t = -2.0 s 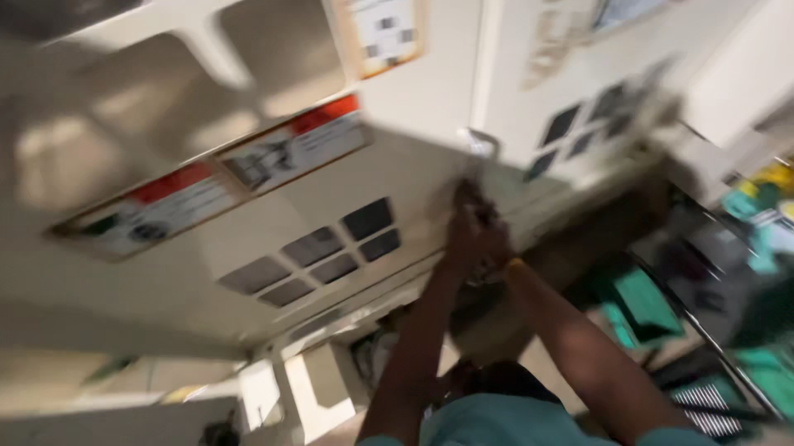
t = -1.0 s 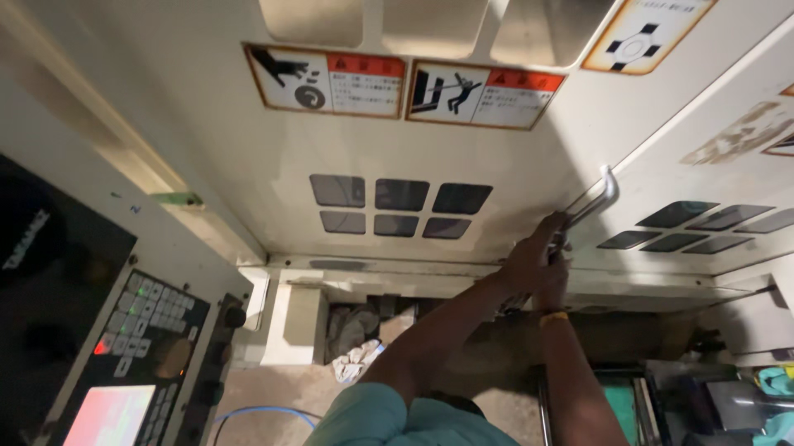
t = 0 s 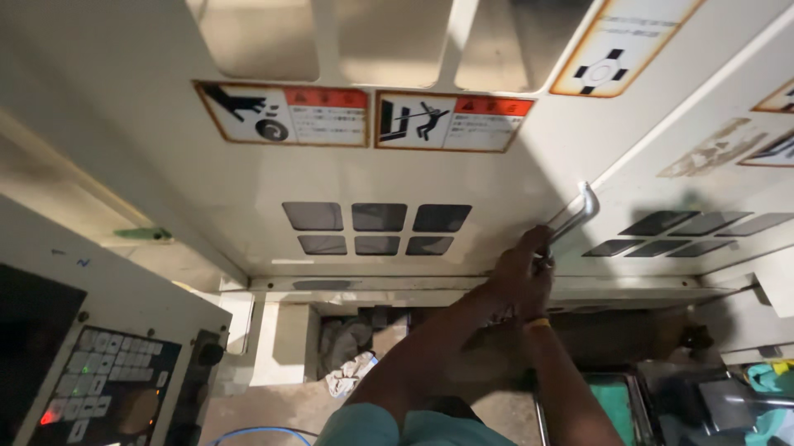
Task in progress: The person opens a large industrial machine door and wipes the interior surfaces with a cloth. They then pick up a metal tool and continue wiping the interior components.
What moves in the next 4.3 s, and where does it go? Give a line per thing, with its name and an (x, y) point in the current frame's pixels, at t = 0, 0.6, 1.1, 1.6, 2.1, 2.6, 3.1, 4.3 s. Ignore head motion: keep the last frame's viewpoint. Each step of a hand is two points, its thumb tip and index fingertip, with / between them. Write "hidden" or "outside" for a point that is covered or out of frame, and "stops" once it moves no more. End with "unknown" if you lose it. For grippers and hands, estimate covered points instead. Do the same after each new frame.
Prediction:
patterned cloth rag: (502, 316) (496, 316) (494, 320) (491, 320) (510, 324) (523, 329) (518, 323) (502, 317)
left hand: (547, 264)/(549, 229) (549, 272)/(545, 230) (552, 265)/(543, 240) (552, 274)/(540, 242) (562, 283)/(555, 249) (565, 278)/(551, 242) (559, 280)/(545, 241) (548, 298)/(547, 256)
right hand: (551, 249)/(532, 246) (538, 254)/(530, 242) (537, 265)/(528, 247) (525, 269)/(518, 254) (532, 274)/(522, 258) (524, 272)/(522, 256) (522, 265)/(515, 251) (519, 269)/(511, 259)

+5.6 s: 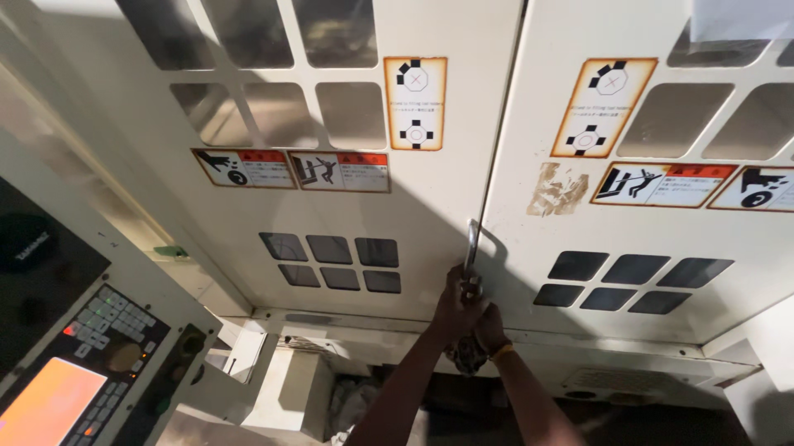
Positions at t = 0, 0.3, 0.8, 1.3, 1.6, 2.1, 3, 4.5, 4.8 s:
left hand: (485, 300)/(470, 269) (479, 305)/(468, 270) (474, 305)/(466, 271) (475, 305)/(465, 266) (475, 306)/(466, 267) (474, 305)/(462, 266) (474, 305)/(463, 268) (474, 301)/(466, 266) (462, 294)/(455, 273)

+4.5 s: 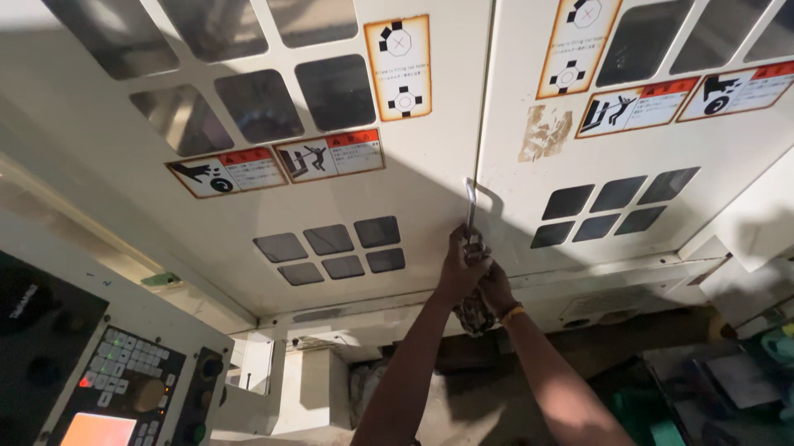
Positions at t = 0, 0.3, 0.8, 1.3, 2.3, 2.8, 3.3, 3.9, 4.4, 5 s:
cream sliding machine door with windows: (280, 162) (276, 171) (194, 186) (209, 317) hidden hidden (117, 357) (117, 357) (170, 228) (218, 198)
cream sliding machine door with torn sticker: (682, 102) (682, 109) (716, 137) (711, 238) (654, 218) stops
patterned cloth rag: (475, 311) (480, 311) (576, 280) (637, 310) (720, 432) (644, 406) (578, 393) (322, 368) (317, 362) (355, 315)
short steel rod: hidden hidden hidden hidden outside outside (614, 401) (361, 251) (386, 218) hidden
left hand: (488, 260)/(473, 228) (475, 256)/(463, 237) (339, 266)/(326, 261) (310, 323)/(298, 311) (724, 431)/(731, 444) (663, 426)/(668, 423) (583, 395)/(579, 391) (337, 374)/(331, 370) (350, 371)/(335, 353) (382, 335)/(381, 317)
right hand: (473, 269)/(471, 259) (472, 271)/(473, 266) (594, 242)/(589, 243) (647, 294)/(641, 299) outside outside (614, 418)/(619, 407) (362, 262)/(363, 269) (401, 208)/(389, 211) (432, 212)/(418, 207)

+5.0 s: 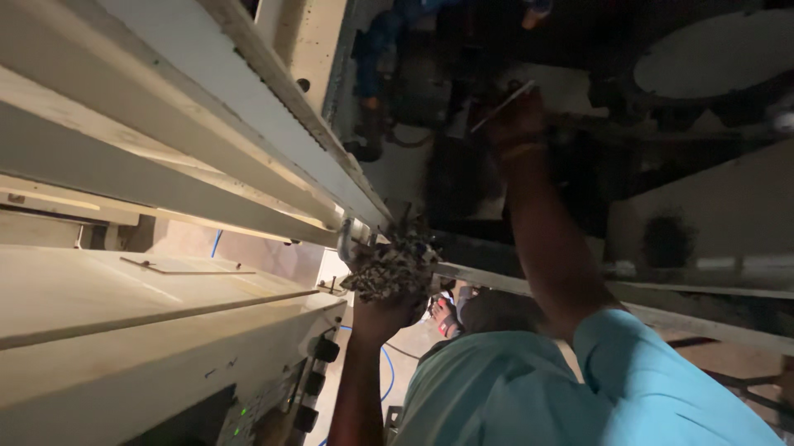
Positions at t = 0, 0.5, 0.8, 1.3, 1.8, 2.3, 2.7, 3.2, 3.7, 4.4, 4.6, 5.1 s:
cream sliding machine door with windows: (211, 124) (204, 108) (209, 130) (243, 196) (357, 175) (332, 206) (332, 206) (280, 252) (249, 268) (295, 258) (303, 254) (331, 221)
patterned cloth rag: (395, 269) (394, 268) (403, 279) (406, 269) (445, 249) (598, 292) (582, 289) (362, 306) (352, 319) (368, 308) (376, 306) (405, 284)
short steel rod: (502, 107) (482, 98) (490, 144) (503, 229) outside (716, 330) (712, 298) hidden hidden hidden hidden hidden
left hand: (425, 296)/(426, 273) (416, 293)/(417, 266) (425, 319)/(433, 284) (423, 277)/(416, 251) (463, 248)/(446, 230) (604, 322)/(598, 321) (583, 310)/(584, 288) (406, 290)/(398, 278) (371, 297)/(380, 287) (376, 283)/(387, 268) (384, 285)/(388, 272) (422, 254)/(429, 243)
right hand: (536, 78)/(512, 73) (472, 96)/(470, 87) (459, 97)/(462, 81) (502, 225)/(503, 215) outside (709, 330)/(689, 321) (696, 292)/(687, 288) (681, 134)/(700, 135) (643, 113)/(653, 103) (702, 74)/(709, 57) (708, 67)/(715, 53) outside

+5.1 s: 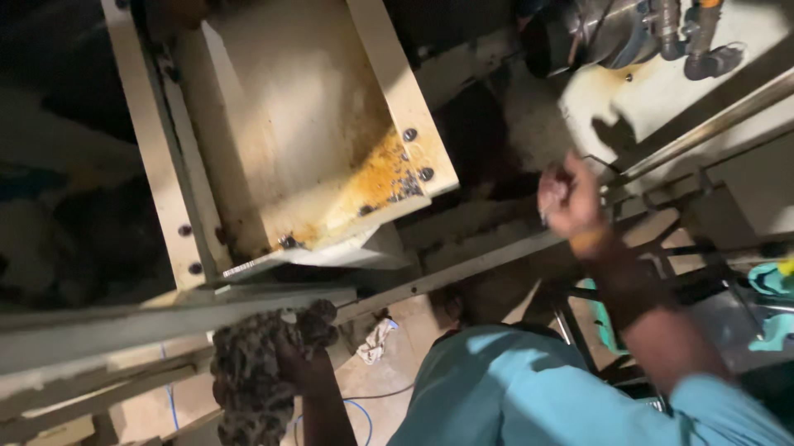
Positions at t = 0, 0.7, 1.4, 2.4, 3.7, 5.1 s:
cream sliding machine door with windows: (112, 359) outside outside outside (250, 326) (250, 326)
cream sliding machine door with torn sticker: (726, 142) (573, 132) (498, 159) (402, 215) (378, 190) (378, 190)
patterned cloth rag: (267, 365) (242, 347) (101, 377) (312, 267) (423, 308) (549, 364)
short steel rod: (548, 208) hidden hidden hidden (713, 353) hidden
left hand: (278, 327)/(284, 311) (233, 354)/(210, 348) (120, 380)/(66, 402) (326, 284)/(264, 253) (407, 321)/(410, 303) (538, 362)/(540, 351)
right hand: (540, 172)/(550, 163) (590, 117)/(561, 108) (475, 148)/(480, 132) (340, 285)/(352, 245) (701, 346)/(708, 347) (715, 319)/(717, 318)

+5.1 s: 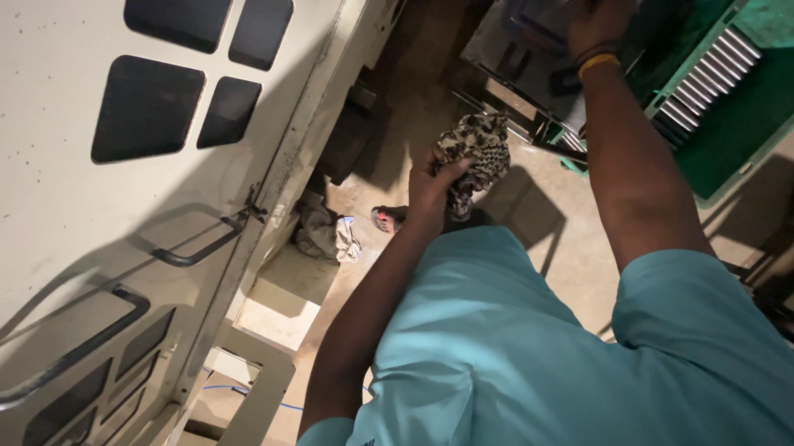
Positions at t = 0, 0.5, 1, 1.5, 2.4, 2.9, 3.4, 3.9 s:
patterned cloth rag: (475, 155) (484, 169) (476, 166) (493, 107) (479, 161) (492, 151) (489, 115) (495, 110)
short steel rod: hidden (561, 7) (567, 47) (554, 139) (521, 108) (562, 144) (591, 152) (586, 115)
dark U-shaped snap gauge: (514, 59) (514, 59) (514, 59) (507, 45) (517, 97) (493, 65) (475, 41) (475, 41)
black U-shaped snap gauge: (564, 82) (564, 82) (564, 82) (564, 82) (564, 82) (564, 82) (564, 82) (498, 69)
left hand: (464, 161)/(461, 153) (469, 149)/(460, 147) (472, 131)/(465, 135) (488, 76)/(477, 58) (489, 124)/(501, 116) (503, 106)/(514, 97) (503, 68)/(490, 93) (494, 71)/(479, 66)
right hand: outside (568, 11)/(573, 1) (546, 63)/(549, 66) (558, 151)/(543, 152) (536, 119)/(528, 115) (539, 141)/(541, 134) (568, 149)/(580, 170) (586, 132)/(587, 132)

